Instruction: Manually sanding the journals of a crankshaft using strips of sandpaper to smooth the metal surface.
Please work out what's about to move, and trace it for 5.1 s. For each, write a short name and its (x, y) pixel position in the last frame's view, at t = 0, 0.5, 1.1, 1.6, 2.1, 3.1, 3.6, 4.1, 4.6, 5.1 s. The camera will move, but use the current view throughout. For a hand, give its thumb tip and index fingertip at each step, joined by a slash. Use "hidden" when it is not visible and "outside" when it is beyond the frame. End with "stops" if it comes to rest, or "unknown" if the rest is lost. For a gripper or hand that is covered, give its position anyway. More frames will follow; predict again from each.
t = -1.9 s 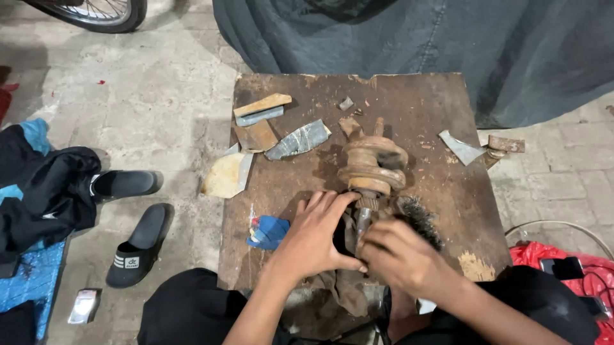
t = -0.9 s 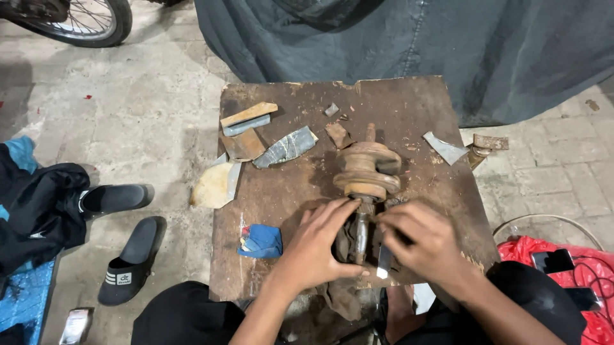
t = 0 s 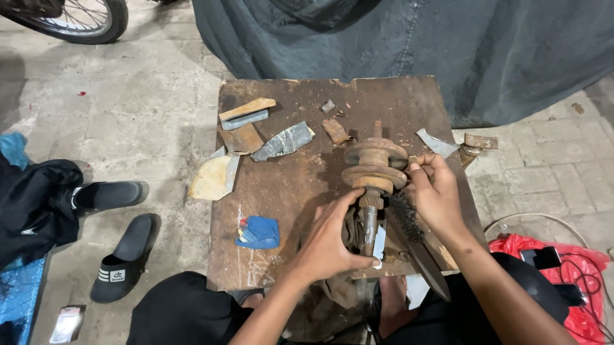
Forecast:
rusty crankshaft: (374, 175) (353, 169) (366, 179) (362, 177) (363, 173) stops
small folded brown sandpaper piece: (413, 161) (392, 164) (380, 133) (391, 133) hidden hidden hidden hidden hidden (387, 201)
left hand: (370, 267)/(360, 189) (362, 257)/(342, 187) (360, 266)/(362, 202) (359, 265)/(368, 202) (351, 255)/(358, 192) (364, 267)/(363, 191) (362, 258)/(360, 192) (361, 266)/(359, 192) (364, 269)/(359, 191) (368, 265)/(363, 191)
right hand: (415, 169)/(411, 165) (401, 167)/(396, 164) (375, 143)/(376, 139) (397, 136)/(389, 140) (389, 144)/(387, 146) (383, 236)/(366, 215) (376, 220)/(361, 215) (382, 227)/(360, 221) (383, 224)/(367, 219) (395, 210)/(388, 201)

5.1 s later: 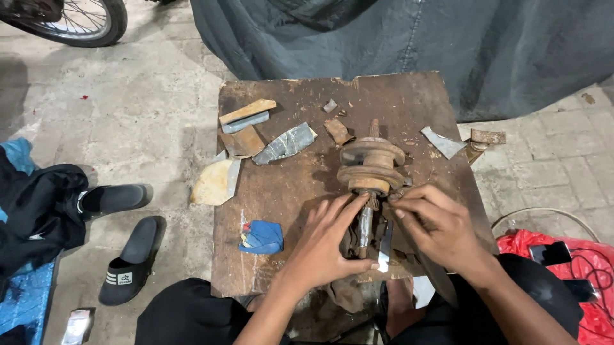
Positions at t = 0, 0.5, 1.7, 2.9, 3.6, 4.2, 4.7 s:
small folded brown sandpaper piece: (391, 203) (376, 215) (373, 231) (380, 227) (376, 237) (378, 237) (392, 227)
dirty brown rag: (346, 288) (346, 288) (346, 288) (349, 272) (351, 281) (352, 280) (347, 266)
left hand: (373, 269)/(367, 193) (375, 267)/(368, 195) (365, 236)/(365, 235) (358, 236)/(364, 230) (362, 244)/(362, 247) (363, 243)/(366, 233) (356, 230)/(364, 222)
right hand: (400, 213)/(393, 204) (390, 227)/(382, 215) (380, 241)/(378, 231) (384, 236)/(386, 230) (380, 249)/(380, 240) (382, 246)/(381, 240) (393, 238)/(395, 234)

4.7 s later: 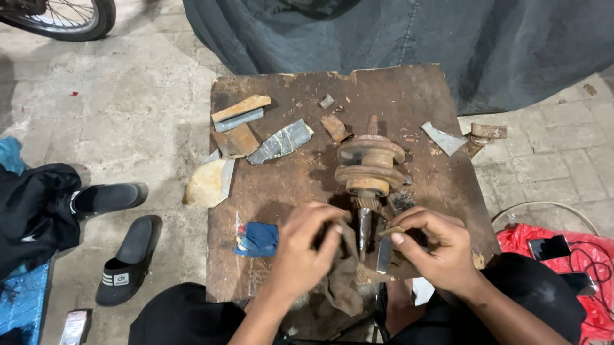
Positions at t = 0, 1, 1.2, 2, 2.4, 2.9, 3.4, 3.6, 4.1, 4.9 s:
small folded brown sandpaper piece: (390, 230) (387, 223) (376, 230) (380, 223) (381, 221) (383, 218) (384, 216) (385, 216) (384, 218) (377, 227)
dirty brown rag: (342, 273) (346, 291) stops
left hand: (353, 234)/(361, 225) (371, 272)/(353, 227) (367, 272)/(354, 219) (372, 275)/(373, 223) (369, 278)/(372, 245) (374, 281)/(376, 220) (388, 282)/(377, 220) (375, 272)/(374, 226) (355, 267)/(370, 248) (341, 265)/(352, 267)
right hand: (391, 242)/(393, 237) (391, 233)/(390, 225) (385, 238)/(380, 228) (388, 230)/(385, 223) (390, 229)/(388, 224) (393, 228)/(391, 221) (394, 226)/(391, 216) (394, 227)/(391, 217) (395, 228)/(389, 217) (386, 237)/(382, 226)

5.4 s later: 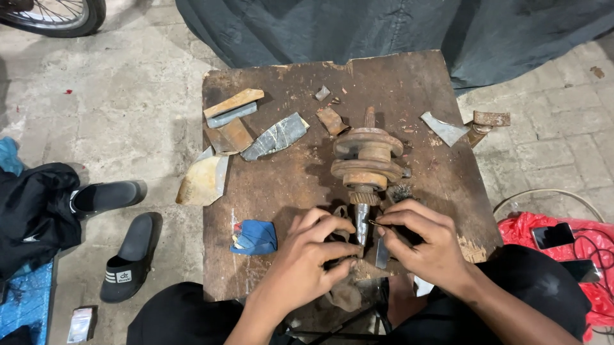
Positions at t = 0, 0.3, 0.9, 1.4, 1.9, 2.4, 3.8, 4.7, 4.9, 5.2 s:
small folded brown sandpaper piece: (374, 223) (374, 224) (368, 251) (366, 251) (361, 248) (361, 244) (364, 250) (366, 257) stops
left hand: (352, 266)/(357, 255) (346, 274)/(360, 256) (351, 270)/(350, 245) (348, 268)/(350, 243) (356, 254)/(352, 249) (358, 249)/(350, 250) (351, 259)/(349, 254) (356, 260)/(355, 259) (355, 269)/(355, 261) (354, 263)/(352, 259)
right hand: (384, 233)/(380, 222) (385, 233)/(380, 223) (380, 260)/(376, 255) (374, 260)/(375, 259) (374, 259)/(366, 251) (369, 253)/(369, 247) (373, 259)/(371, 248) (369, 266)/(367, 258) (372, 263)/(371, 257) (374, 262)/(374, 256)

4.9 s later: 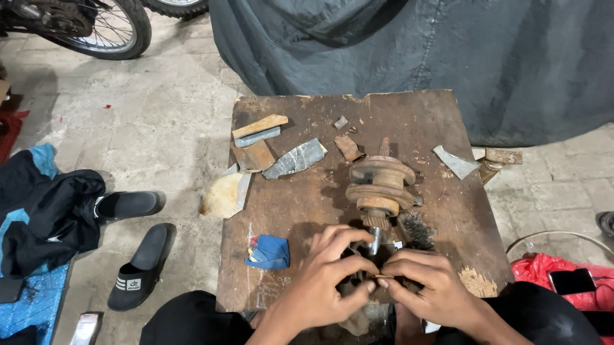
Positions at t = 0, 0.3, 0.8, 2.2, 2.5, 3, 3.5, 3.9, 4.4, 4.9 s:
left hand: (369, 287)/(369, 280) (368, 282)/(365, 278) (374, 278)/(370, 270) (373, 284)/(367, 281) (373, 292)/(372, 282) (371, 287)/(368, 283) (371, 286)/(373, 276) (367, 287)/(372, 252) (362, 291)/(365, 251) (361, 285)/(367, 255)

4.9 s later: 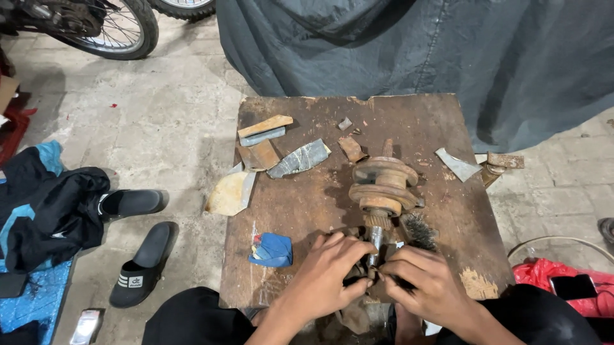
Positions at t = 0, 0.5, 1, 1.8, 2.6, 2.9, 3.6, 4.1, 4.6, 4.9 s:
left hand: (364, 283)/(371, 253) (365, 285)/(374, 255) (365, 285)/(374, 255) (342, 251)/(333, 193) (365, 285)/(372, 263) (364, 282)/(373, 261) (365, 283)/(374, 261) (365, 285)/(371, 266) stops

